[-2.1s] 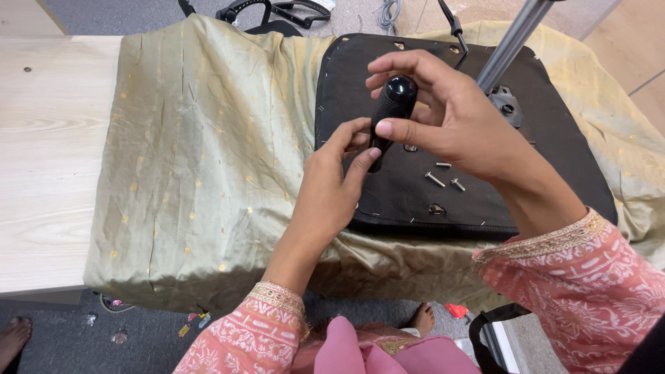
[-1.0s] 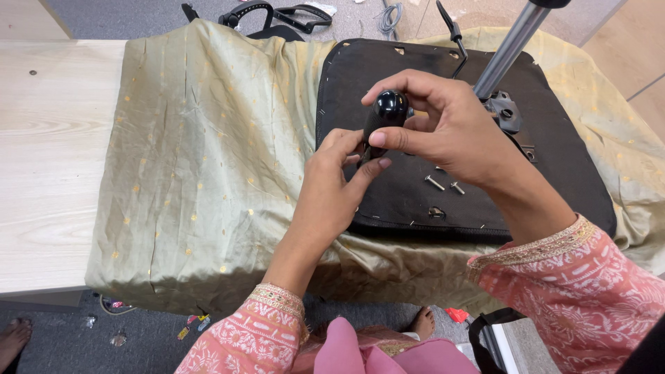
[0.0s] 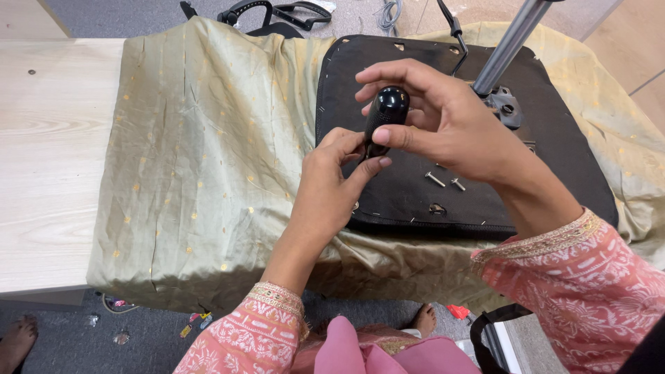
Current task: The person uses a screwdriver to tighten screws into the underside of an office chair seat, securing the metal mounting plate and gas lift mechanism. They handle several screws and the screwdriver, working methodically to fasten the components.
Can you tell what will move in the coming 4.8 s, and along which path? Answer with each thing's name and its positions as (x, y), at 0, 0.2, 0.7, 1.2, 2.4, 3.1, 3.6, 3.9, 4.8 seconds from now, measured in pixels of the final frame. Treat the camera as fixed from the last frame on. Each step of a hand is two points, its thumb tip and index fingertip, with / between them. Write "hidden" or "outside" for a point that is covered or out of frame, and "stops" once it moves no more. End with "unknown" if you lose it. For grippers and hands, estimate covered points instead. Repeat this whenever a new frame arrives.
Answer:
left hand: (386, 161)/(380, 138) (384, 160)/(376, 138) (377, 153)/(375, 130) (380, 159)/(377, 135) (364, 150)/(369, 135) (366, 156)/(375, 156) (367, 154)/(375, 163) (364, 150)/(376, 163) (377, 169)/(368, 152)
right hand: (377, 138)/(361, 80) (389, 133)/(362, 81) (378, 130)/(377, 87) (373, 133)/(381, 91) (355, 129)/(366, 92) (384, 139)/(355, 93) (371, 148)/(356, 107) (363, 145)/(357, 105) (344, 142)/(374, 103)

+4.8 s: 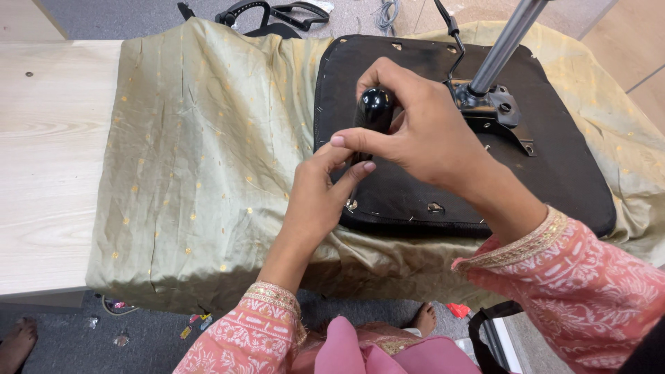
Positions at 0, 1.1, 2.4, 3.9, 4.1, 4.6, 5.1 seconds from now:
black-handled screwdriver: (368, 127) (372, 129) (369, 129) (373, 135) (375, 135) (371, 132) (374, 142)
left hand: (374, 167)/(365, 150) (364, 160)/(370, 150) (353, 157)/(362, 148) (368, 160)/(373, 150) (374, 163)/(375, 149) (377, 170)/(372, 157) (386, 181)/(365, 162)
right hand: (341, 140)/(370, 102) (361, 125)/(376, 78) (345, 123)/(375, 82) (349, 117)/(390, 85) (348, 103)/(411, 95) (367, 135)/(345, 90) (396, 149)/(347, 127)

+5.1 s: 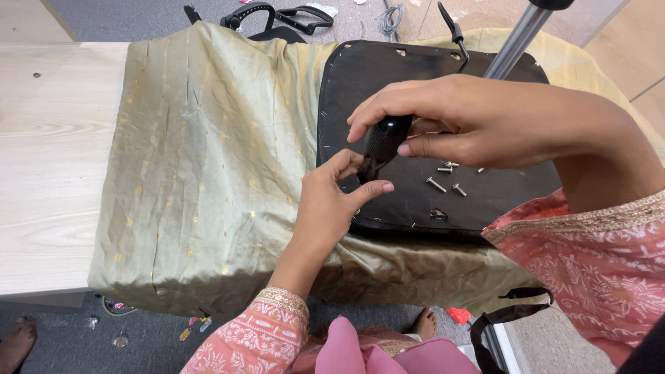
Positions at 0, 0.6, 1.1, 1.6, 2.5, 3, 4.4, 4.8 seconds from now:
black-handled screwdriver: (380, 148) (377, 146) (376, 142) (374, 143) (377, 143) (372, 138) (560, 152) (578, 155)
left hand: (391, 186)/(370, 167) (382, 180)/(378, 159) (367, 173)/(372, 162) (362, 168)/(373, 159) (373, 174)/(367, 152) (363, 164)/(367, 150) (359, 210)/(355, 210) (367, 208)/(359, 205)
right hand: (402, 155)/(354, 133) (392, 151)/(368, 126) (353, 132)/(401, 110) (342, 125)/(417, 117) (394, 139)/(358, 100) (370, 123)/(382, 83) (616, 129)/(635, 107) (643, 133)/(659, 112)

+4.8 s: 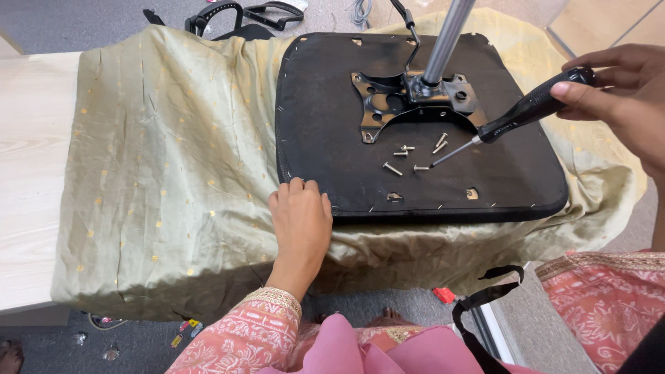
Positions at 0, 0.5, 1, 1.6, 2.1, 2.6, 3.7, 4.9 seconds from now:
black-handled screwdriver: (513, 118) (531, 124) (541, 129) (560, 117) (551, 113) (548, 113) (582, 114) (537, 119)
silver screw: (421, 168) (421, 168) (423, 176) (437, 185) (436, 182) (430, 181) (433, 183) (451, 184)
left hand: (324, 196)/(316, 194) (416, 183)/(417, 173) (435, 173)/(433, 168) (455, 185)/(453, 175) (458, 186)/(455, 173) (444, 187)/(447, 164) (454, 187)/(446, 174) (451, 185)/(444, 175)
right hand: (564, 90)/(579, 68) (577, 96)/(574, 77) (583, 109)/(581, 89) (605, 95)/(606, 76) (598, 89)/(594, 70) (595, 90)/(593, 70) (627, 78)/(628, 41) (545, 94)/(574, 55)

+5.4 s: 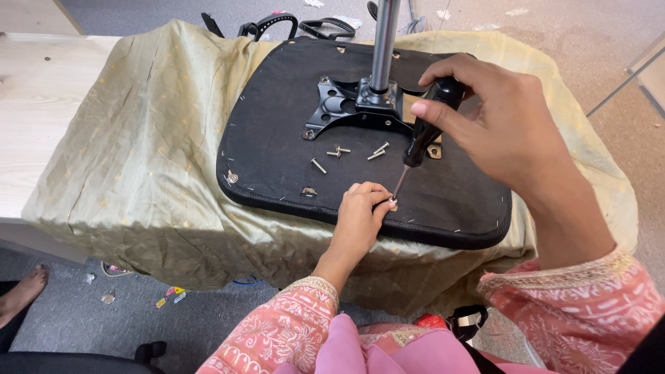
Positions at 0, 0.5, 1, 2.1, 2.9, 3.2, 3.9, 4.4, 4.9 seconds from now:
black-handled screwdriver: (424, 134) (421, 129) (421, 128) (414, 125) (417, 124) (422, 129) stops
left hand: (393, 203)/(391, 196) (379, 192)/(387, 185) (423, 160)/(407, 129) (420, 151)/(411, 120) (416, 143)/(403, 121) (431, 152)/(416, 125) (427, 151)/(417, 126) (429, 155)/(418, 127) (431, 155)/(414, 123)
right hand: (418, 109)/(429, 81) (430, 120)/(423, 82) (415, 114)/(456, 77) (433, 120)/(421, 66) (427, 121)/(413, 74) (416, 122)/(439, 83) (417, 123)/(427, 82) (420, 125)/(436, 87) (430, 127)/(429, 81)

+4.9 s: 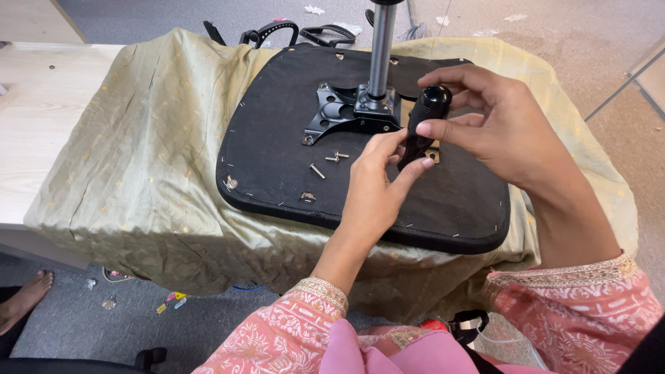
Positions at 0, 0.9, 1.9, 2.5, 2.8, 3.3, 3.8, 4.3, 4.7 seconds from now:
left hand: (429, 160)/(412, 128) (420, 155)/(412, 121) (414, 156)/(398, 116) (405, 154)/(399, 124) (428, 163)/(411, 130) (427, 157)/(412, 129) (411, 150)/(409, 129) (407, 154)/(400, 123) (417, 160)/(403, 127)
right hand: (428, 132)/(426, 87) (416, 130)/(428, 92) (425, 138)/(422, 92) (428, 138)/(415, 90) (421, 135)/(422, 100) (423, 134)/(419, 90) (426, 136)/(415, 86) (429, 134)/(414, 81) (417, 136)/(408, 100)

